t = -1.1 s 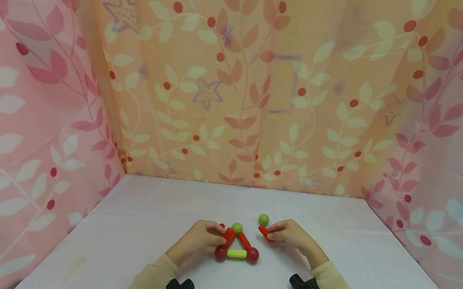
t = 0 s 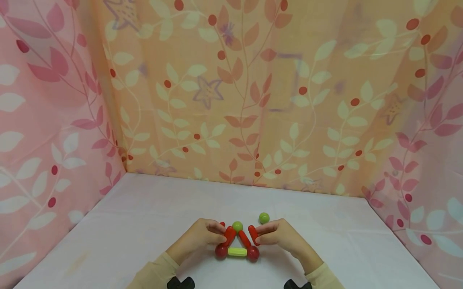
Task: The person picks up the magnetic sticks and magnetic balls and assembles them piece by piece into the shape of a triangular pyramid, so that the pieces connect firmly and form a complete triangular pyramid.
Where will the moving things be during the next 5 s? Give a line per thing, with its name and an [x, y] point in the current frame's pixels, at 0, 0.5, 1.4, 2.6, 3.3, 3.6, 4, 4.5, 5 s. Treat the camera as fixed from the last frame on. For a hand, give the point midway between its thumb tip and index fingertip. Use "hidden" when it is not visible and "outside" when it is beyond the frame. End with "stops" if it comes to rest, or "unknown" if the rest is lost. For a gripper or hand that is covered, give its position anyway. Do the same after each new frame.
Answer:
red magnetic stick: [222, 224] [222, 224] [222, 224] [222, 224] [217, 231] [219, 230] [218, 228] [213, 221] [213, 216]
left hand: [225, 239] [225, 240] [225, 239] [215, 226] [217, 231] [216, 233] [214, 233] [210, 225] [211, 220]
right hand: [254, 238] [252, 241] [249, 243] [253, 237] [252, 248] [252, 251] [254, 248] [256, 240] [253, 238]

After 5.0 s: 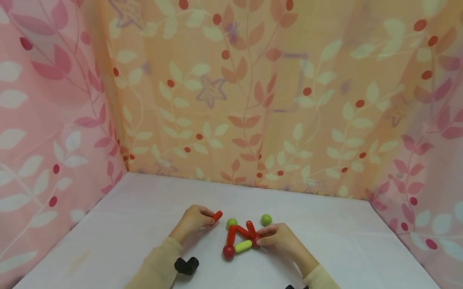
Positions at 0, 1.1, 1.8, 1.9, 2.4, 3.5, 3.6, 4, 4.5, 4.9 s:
red magnetic stick: [252, 230] [246, 224] [245, 225] [245, 224] [245, 224] [244, 224] stops
red magnetic stick: [216, 218] [224, 215] [228, 219] [228, 220] [229, 221] [229, 224] [228, 225] [231, 227] [231, 232] [231, 233]
red magnetic stick: [231, 235] [232, 238] [235, 240] [236, 241] [236, 240] [237, 241] [239, 241] [244, 240] [245, 243] [246, 244]
left hand: [213, 221] [221, 218] [225, 222] [226, 223] [226, 223] [227, 225] [228, 226] [229, 229] [230, 233] [229, 234]
right hand: [256, 240] [249, 230] [248, 229] [248, 229] [247, 229] [247, 227] [247, 226] [245, 225] [249, 224] [246, 240]

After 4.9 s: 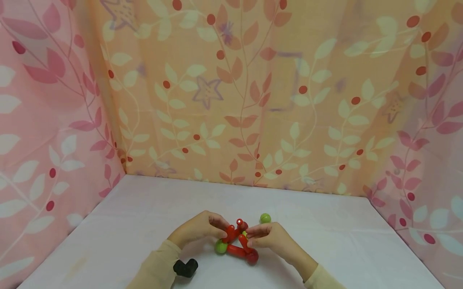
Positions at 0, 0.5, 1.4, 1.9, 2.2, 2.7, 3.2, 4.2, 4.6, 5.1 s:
right hand: [245, 239] [244, 244] [245, 240] [245, 235] [243, 229] [241, 231] stops

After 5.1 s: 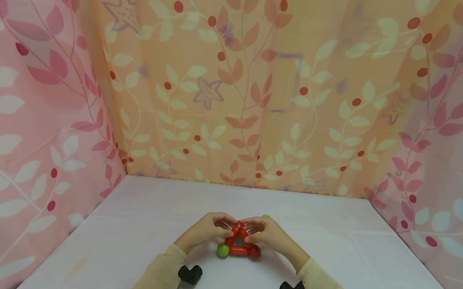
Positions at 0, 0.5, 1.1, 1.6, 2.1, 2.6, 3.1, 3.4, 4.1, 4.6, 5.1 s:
left hand: [235, 230] [235, 231] [235, 231] [235, 231] [235, 231] [235, 231] [235, 231] [232, 230] [236, 230] [234, 230] [222, 239]
right hand: [241, 233] [242, 233] [242, 233] [243, 232] [242, 233] [242, 234] [242, 233] [245, 230] [242, 233] [243, 231] [254, 220]

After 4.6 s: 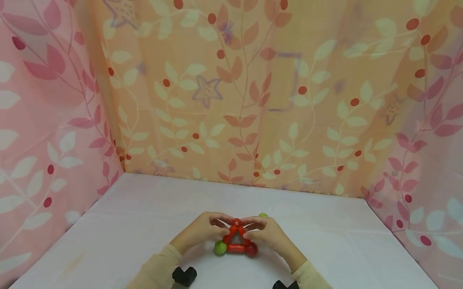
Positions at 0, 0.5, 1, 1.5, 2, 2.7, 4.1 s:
green magnetic ball: [263, 215] [263, 215] [263, 215] [263, 215] [263, 220] [263, 220] [246, 221]
left hand: [231, 228] [219, 238] [218, 245] stops
right hand: [240, 230] [252, 218] [262, 213] [265, 215] [263, 218] [262, 221] [244, 221]

